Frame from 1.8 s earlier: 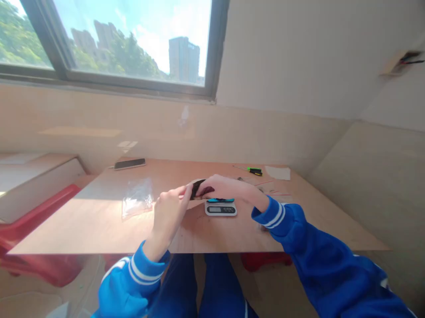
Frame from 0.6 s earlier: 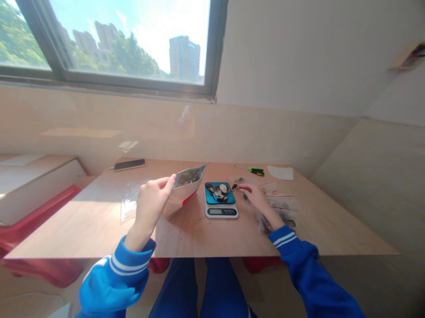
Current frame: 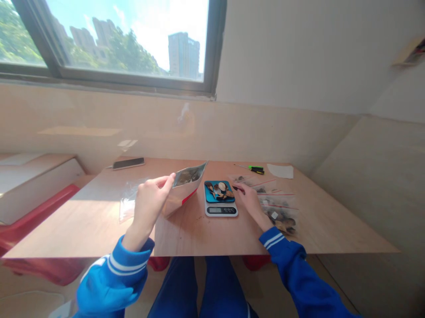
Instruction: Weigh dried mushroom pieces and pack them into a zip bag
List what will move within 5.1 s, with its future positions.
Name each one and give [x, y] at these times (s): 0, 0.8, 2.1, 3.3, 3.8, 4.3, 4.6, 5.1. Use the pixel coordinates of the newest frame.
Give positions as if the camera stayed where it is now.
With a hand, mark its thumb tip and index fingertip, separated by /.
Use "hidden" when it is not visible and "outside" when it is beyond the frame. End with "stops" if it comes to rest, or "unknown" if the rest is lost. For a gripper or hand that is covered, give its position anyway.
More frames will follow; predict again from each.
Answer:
brown paper pouch with red label: [184, 190] [186, 190] [174, 175] stops
clear zip bag with red seal: hidden hidden hidden [201, 200] [199, 214] [195, 206] [202, 207] [203, 208]
left hand: [175, 175]/[175, 184] [177, 178]/[177, 183] [149, 152]/[156, 155] [204, 229]/[202, 206] [190, 214]/[191, 213] [188, 203]/[186, 202] [195, 205]/[193, 198] [195, 205]/[191, 197]
right hand: [238, 190]/[232, 185] [231, 168]/[226, 168] [271, 228]/[263, 227] [216, 214]/[210, 210] [213, 210]/[206, 215] [218, 195]/[222, 181] [221, 196]/[219, 184] [223, 189]/[218, 183]

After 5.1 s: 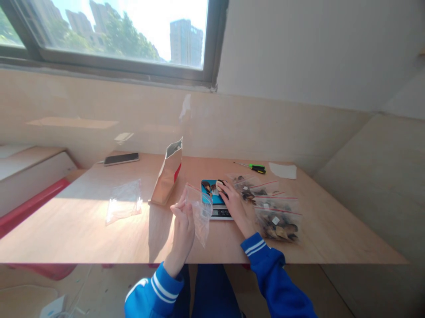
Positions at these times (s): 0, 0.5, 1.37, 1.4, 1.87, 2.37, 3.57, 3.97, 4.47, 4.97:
clear zip bag with red seal: [197, 212] [199, 212] [199, 214] [199, 214] [192, 205] [191, 207] [193, 210] [192, 212] [192, 213] [207, 230]
handful of pale and brown dried mushroom slices: [219, 186] [227, 181] [197, 191] [196, 191] hidden hidden hidden hidden hidden hidden
left hand: [189, 209]/[185, 199] [191, 204]/[190, 203] [196, 203]/[193, 192] [196, 203]/[192, 193] [183, 204]/[180, 198] [183, 206]/[179, 198] [182, 206]/[180, 201] [180, 207]/[178, 205] [178, 208]/[177, 204] [183, 216]/[175, 207]
right hand: [221, 191]/[216, 183] [228, 180]/[230, 173] [191, 185]/[189, 188] [189, 184]/[188, 189] [210, 192]/[212, 181] [217, 192]/[214, 189] [204, 184]/[201, 177] [208, 182]/[203, 175] [205, 201]/[207, 187] [224, 226]/[221, 218]

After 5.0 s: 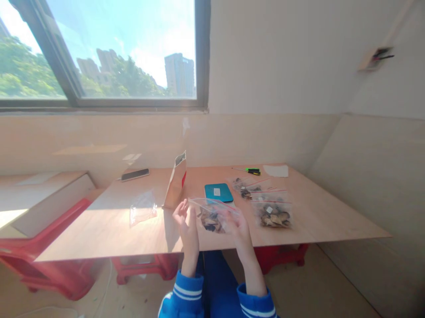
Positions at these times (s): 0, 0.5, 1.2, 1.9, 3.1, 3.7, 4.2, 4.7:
clear zip bag with red seal: [212, 217] [205, 222] [208, 223] [207, 222] [203, 223] [203, 223] [204, 223] [206, 226]
left hand: [193, 208]/[186, 204] [183, 210]/[186, 212] [184, 208]/[187, 210] [182, 210]/[183, 210] [184, 212]/[184, 213] [186, 213]/[184, 214] [188, 213]/[186, 214] [200, 217]/[199, 219]
right hand: [224, 211]/[223, 208] [225, 209]/[218, 209] [229, 208]/[221, 210] [231, 208]/[226, 208] [220, 212]/[218, 212] [222, 212]/[219, 213] [222, 212]/[221, 208] [208, 217]/[205, 218]

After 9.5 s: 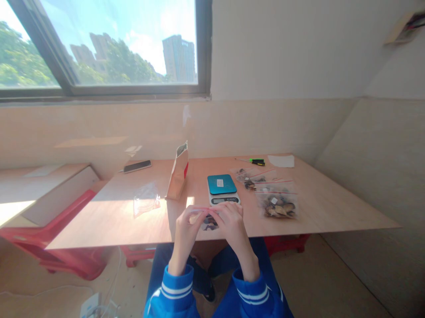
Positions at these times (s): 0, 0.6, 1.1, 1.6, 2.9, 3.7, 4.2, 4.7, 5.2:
left hand: [206, 212]/[207, 211] [206, 212]/[208, 211] [202, 212]/[204, 209] [196, 211]/[196, 210] [207, 212]/[208, 212] [207, 213]/[210, 214] [195, 212]/[196, 214] [184, 208]/[184, 206] [201, 213]/[201, 213]
right hand: [211, 210]/[210, 212] [212, 209]/[211, 212] [212, 209]/[210, 209] [213, 211]/[211, 212] [221, 208]/[218, 214] [217, 210]/[214, 216] [215, 211]/[211, 217] [220, 207]/[217, 205] [217, 207]/[212, 209]

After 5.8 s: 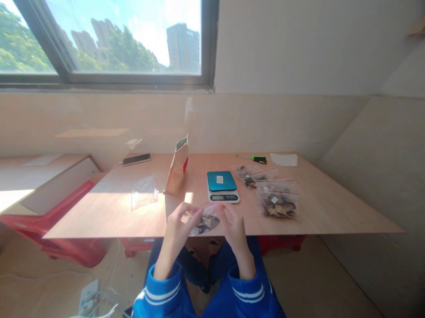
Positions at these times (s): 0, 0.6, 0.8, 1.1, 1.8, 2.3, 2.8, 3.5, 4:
clear zip bag with red seal: [205, 220] [206, 220] [205, 220] [204, 219] [205, 222] [207, 222] [206, 221] [219, 225] [279, 207]
left hand: [202, 210]/[200, 214] [202, 210]/[201, 212] [202, 210]/[202, 213] [201, 210]/[202, 206] [195, 210]/[201, 213] [199, 213]/[201, 212] [192, 210]/[194, 216] [199, 215]/[205, 217] [188, 206]/[195, 204]
right hand: [218, 206]/[211, 206] [219, 205]/[216, 207] [213, 209]/[211, 207] [213, 208]/[211, 210] [213, 211]/[211, 213] [219, 208]/[215, 212] [219, 207]/[211, 208] [246, 203]/[238, 217] [304, 192]/[298, 202]

